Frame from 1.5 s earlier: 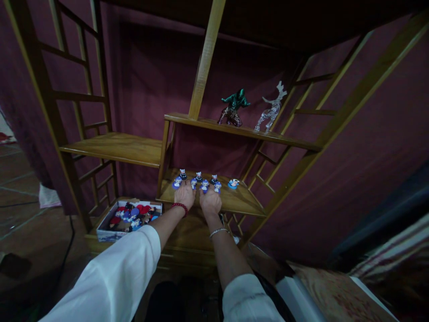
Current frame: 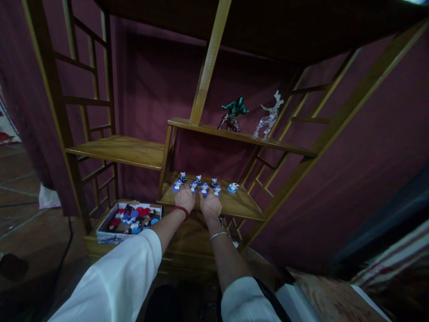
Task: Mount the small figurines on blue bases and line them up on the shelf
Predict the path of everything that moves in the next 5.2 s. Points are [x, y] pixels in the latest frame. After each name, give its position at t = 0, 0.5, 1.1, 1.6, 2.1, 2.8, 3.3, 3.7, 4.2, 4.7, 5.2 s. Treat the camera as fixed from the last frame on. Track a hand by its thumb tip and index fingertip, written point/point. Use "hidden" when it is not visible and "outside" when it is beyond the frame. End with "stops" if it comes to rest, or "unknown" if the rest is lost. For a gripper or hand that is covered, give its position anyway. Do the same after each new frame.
right hand: [202, 193]/[208, 191] [202, 193]/[209, 191] [202, 193]/[209, 189] [202, 194]/[209, 189] [214, 195]/[225, 190] [214, 194]/[220, 192] [214, 194]/[223, 190] [211, 195]/[216, 191] [202, 194]/[211, 185] stops

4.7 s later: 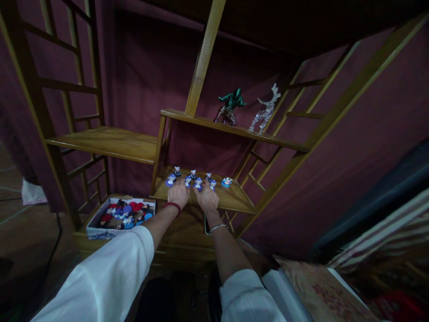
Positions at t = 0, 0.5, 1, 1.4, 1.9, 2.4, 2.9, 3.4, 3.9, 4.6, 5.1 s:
left hand: [188, 188]/[185, 181] [187, 188]/[185, 180] [182, 195]/[185, 191] [180, 216]/[185, 198] [175, 224]/[181, 202] [175, 201]/[171, 189] [176, 193]/[176, 182] stops
right hand: [196, 188]/[204, 181] [197, 189]/[205, 182] [204, 195]/[205, 188] [199, 206]/[196, 198] [194, 219]/[196, 199] [186, 202]/[190, 193] [182, 196]/[184, 187] [181, 191]/[183, 182] stops

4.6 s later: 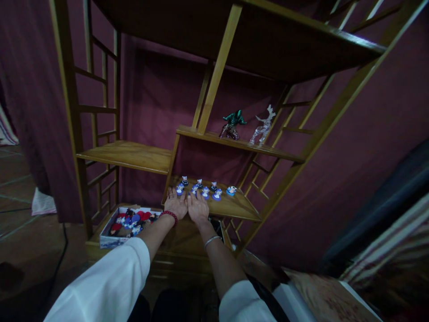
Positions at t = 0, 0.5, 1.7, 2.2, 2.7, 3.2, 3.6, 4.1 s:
right hand: [190, 197]/[190, 193] [190, 198]/[189, 193] [191, 199]/[191, 195] [201, 202]/[198, 198] [208, 203]/[205, 201] [207, 204]/[205, 201] [207, 204]/[205, 202] [211, 205]/[210, 201]

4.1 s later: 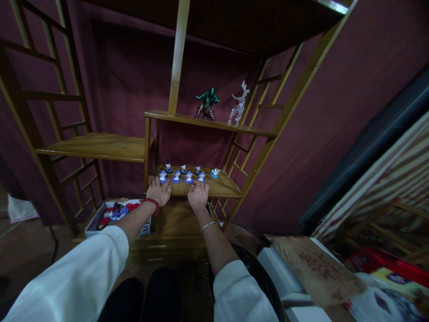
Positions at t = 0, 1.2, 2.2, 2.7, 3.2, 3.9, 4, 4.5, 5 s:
right hand: [194, 187]/[193, 184] [199, 181]/[204, 176] [208, 183]/[203, 174] [208, 183]/[202, 174] [201, 182]/[205, 174] stops

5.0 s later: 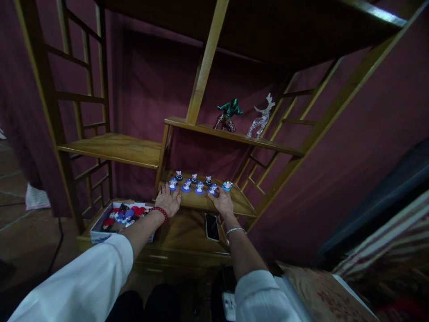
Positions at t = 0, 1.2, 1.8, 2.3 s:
left hand: [180, 197]/[178, 188] [164, 228]/[171, 203] [136, 252]/[141, 248] [125, 235]/[126, 234]
right hand: [210, 193]/[216, 187] [199, 224]/[208, 210] [147, 241]/[142, 239] [140, 233]/[137, 230]

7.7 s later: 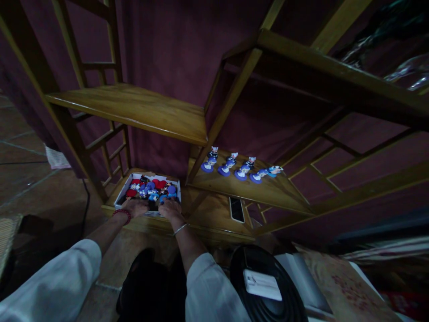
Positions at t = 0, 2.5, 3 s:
left hand: [143, 209]/[146, 213] [149, 198]/[155, 192] unknown

